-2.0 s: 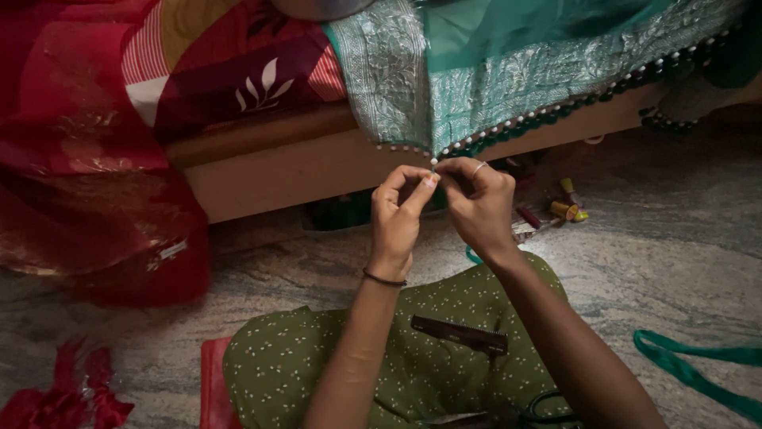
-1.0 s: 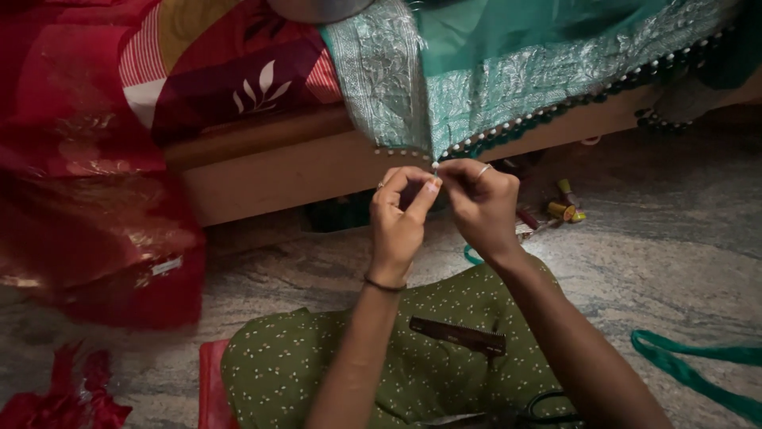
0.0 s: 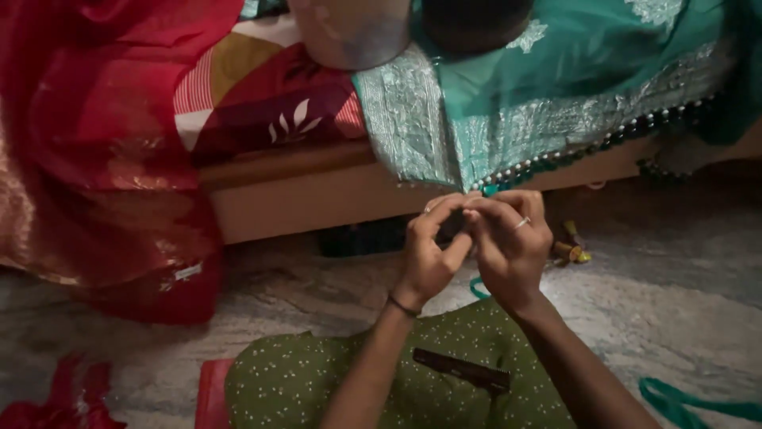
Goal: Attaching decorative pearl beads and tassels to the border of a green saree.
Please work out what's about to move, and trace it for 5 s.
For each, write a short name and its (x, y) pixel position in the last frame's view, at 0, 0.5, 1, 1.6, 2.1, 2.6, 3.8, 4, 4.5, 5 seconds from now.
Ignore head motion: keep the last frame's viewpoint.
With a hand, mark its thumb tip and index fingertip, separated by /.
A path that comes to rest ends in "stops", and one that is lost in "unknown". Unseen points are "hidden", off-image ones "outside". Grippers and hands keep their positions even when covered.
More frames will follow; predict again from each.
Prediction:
green silk thread tassel: (474, 199) (448, 178) (455, 185) (450, 184) (447, 183) (446, 183) (456, 177) stops
left hand: (466, 224)/(468, 198) (449, 186)/(459, 186) (447, 191)/(458, 191) (445, 192)/(457, 192) (445, 185)/(455, 186) (441, 193)/(453, 181) (449, 192)/(463, 194) (445, 194)/(463, 194) (445, 194)/(466, 196) (453, 200)/(465, 190)
right hand: (474, 211)/(473, 203) (459, 176)/(455, 167) (467, 166)/(465, 159) (464, 160)/(463, 156) (454, 171)/(455, 165) (453, 170)/(453, 166) (467, 141)/(464, 139) (463, 141)/(463, 133) (461, 137)/(461, 130) (474, 138)/(473, 132)

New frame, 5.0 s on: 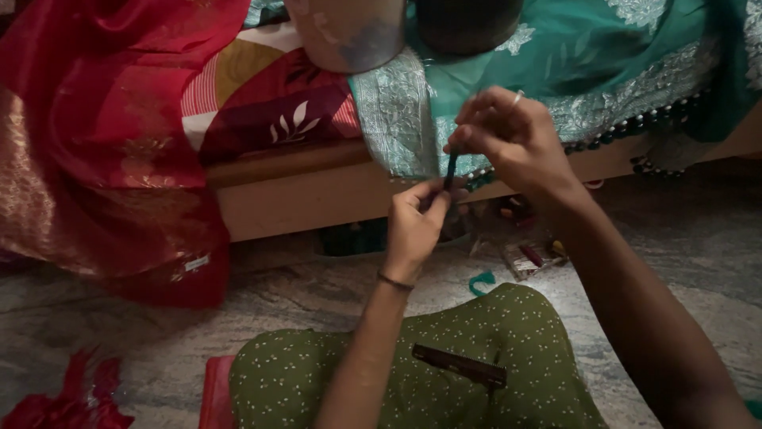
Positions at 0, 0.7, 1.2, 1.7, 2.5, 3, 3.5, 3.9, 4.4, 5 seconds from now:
green silk thread tassel: (451, 170) (446, 221) (439, 212) (456, 215) (460, 216) (461, 223) (452, 217) stops
left hand: (448, 193)/(460, 184) (441, 209)/(430, 209) (440, 215)/(430, 218) (444, 202)/(464, 201) (444, 200)/(454, 200) (452, 213)/(456, 208) (446, 220)/(461, 219) (446, 209)/(452, 203) (456, 222)/(456, 216) (457, 222)/(455, 214)
right hand: (464, 132)/(464, 126) (454, 268)/(444, 264) (451, 200)/(439, 203) (458, 225)/(446, 231) (486, 247)/(473, 260) (476, 270)/(466, 273) (456, 200)/(445, 208) (459, 221)/(449, 226) (470, 198)/(453, 200) (459, 202)/(443, 209)

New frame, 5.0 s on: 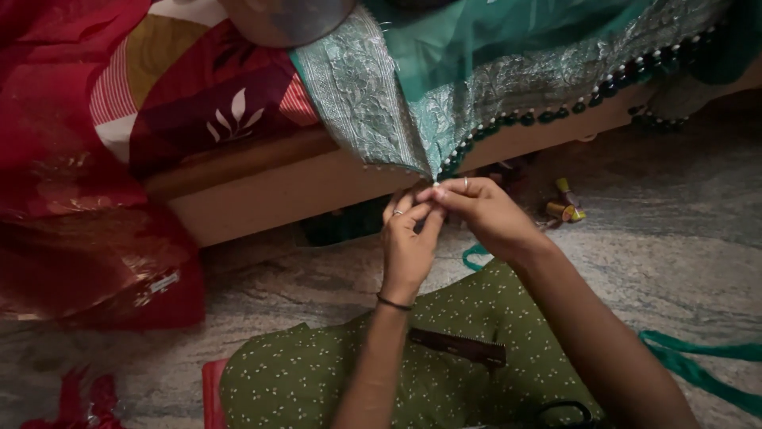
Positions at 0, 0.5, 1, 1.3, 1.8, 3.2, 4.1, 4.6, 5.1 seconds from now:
dark brown comb: (457, 347) (457, 347) (457, 347) (457, 348) (527, 183) (496, 213) (495, 219) (476, 229) (468, 353)
green silk thread tassel: (436, 200) (448, 205) (446, 206) (436, 207) (436, 214) (445, 208) (443, 207) (438, 212) (435, 218)
left hand: (442, 210)/(440, 201) (443, 196)/(459, 189) (441, 194)/(454, 191) (426, 188)/(443, 185) (430, 192)/(444, 191) (443, 201)/(452, 198) (444, 199)/(447, 187) (431, 200)/(447, 196) (426, 195)/(442, 190)
right hand: (442, 189)/(426, 197) (452, 219)/(440, 227) (457, 294)/(455, 284) (453, 341)/(450, 337) (483, 220)/(456, 204) (489, 212)/(469, 212) (486, 204)/(469, 203) (485, 247)/(473, 244) (476, 234)/(469, 222)

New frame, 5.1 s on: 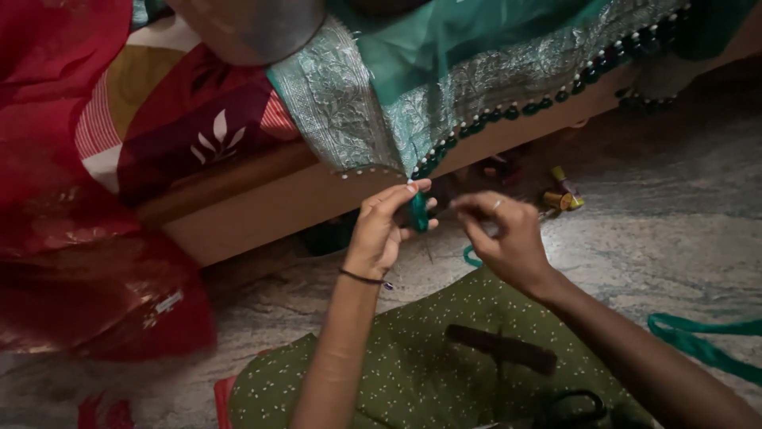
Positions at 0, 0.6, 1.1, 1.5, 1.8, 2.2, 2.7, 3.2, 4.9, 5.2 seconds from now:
green silk thread tassel: (419, 210) (418, 212) (419, 207) (422, 206) (427, 213) (421, 208) (411, 204) (404, 206) stops
thin silver thread strand: hidden hidden hidden hidden hidden hidden hidden (389, 65) hidden (684, 309)
left hand: (408, 188)/(425, 182) (407, 188)/(424, 184) (416, 197)/(425, 192) (423, 212)/(424, 201) (422, 197)/(435, 192) (420, 198)/(432, 196) (414, 201)/(416, 198) (405, 201)/(409, 200) stops
right hand: (460, 221)/(452, 210) (425, 195)/(426, 184) (433, 189)/(430, 187) (423, 195)/(412, 202) (428, 208)/(413, 211) (425, 208)/(410, 207) (406, 64)/(400, 57) (386, 58)/(383, 72) (601, 322)/(588, 356) (662, 271)/(647, 277)

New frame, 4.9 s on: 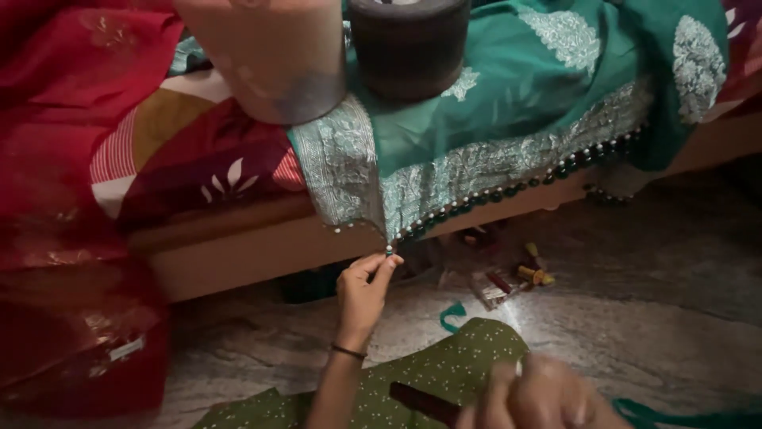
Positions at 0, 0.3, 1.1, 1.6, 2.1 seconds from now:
thin silver thread strand: hidden (622, 381) (432, 276) (390, 252) (394, 251)
right hand: (561, 389)/(549, 421) (607, 348)/(596, 352) (507, 321)/(510, 326) (398, 260)/(393, 253) (417, 264)/(407, 254)

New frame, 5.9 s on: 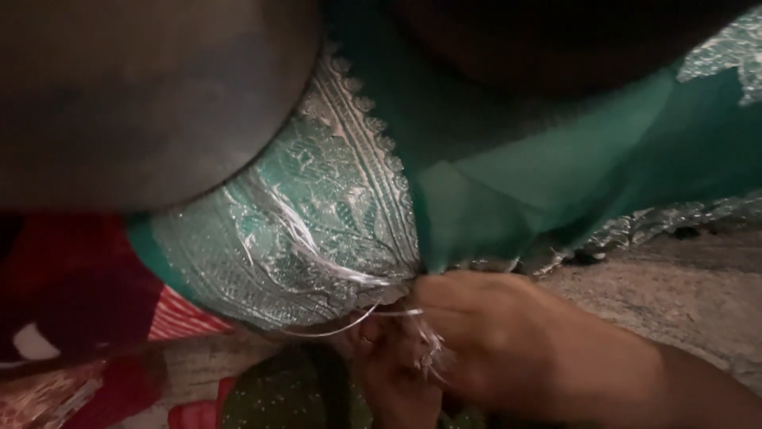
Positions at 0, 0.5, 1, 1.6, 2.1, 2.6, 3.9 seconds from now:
green silk thread tassel: hidden (428, 337) (421, 369) (415, 370) (406, 376) (395, 382) (406, 403)
thin silver thread strand: hidden (433, 336) (430, 356) (432, 385) (420, 394) (406, 405) (412, 376)
right hand: (414, 364)/(411, 356) (458, 344)/(448, 331) (442, 380)/(437, 351) (453, 404)/(447, 383) (380, 396)/(388, 380) (436, 422)/(428, 400) (427, 395)/(418, 370)

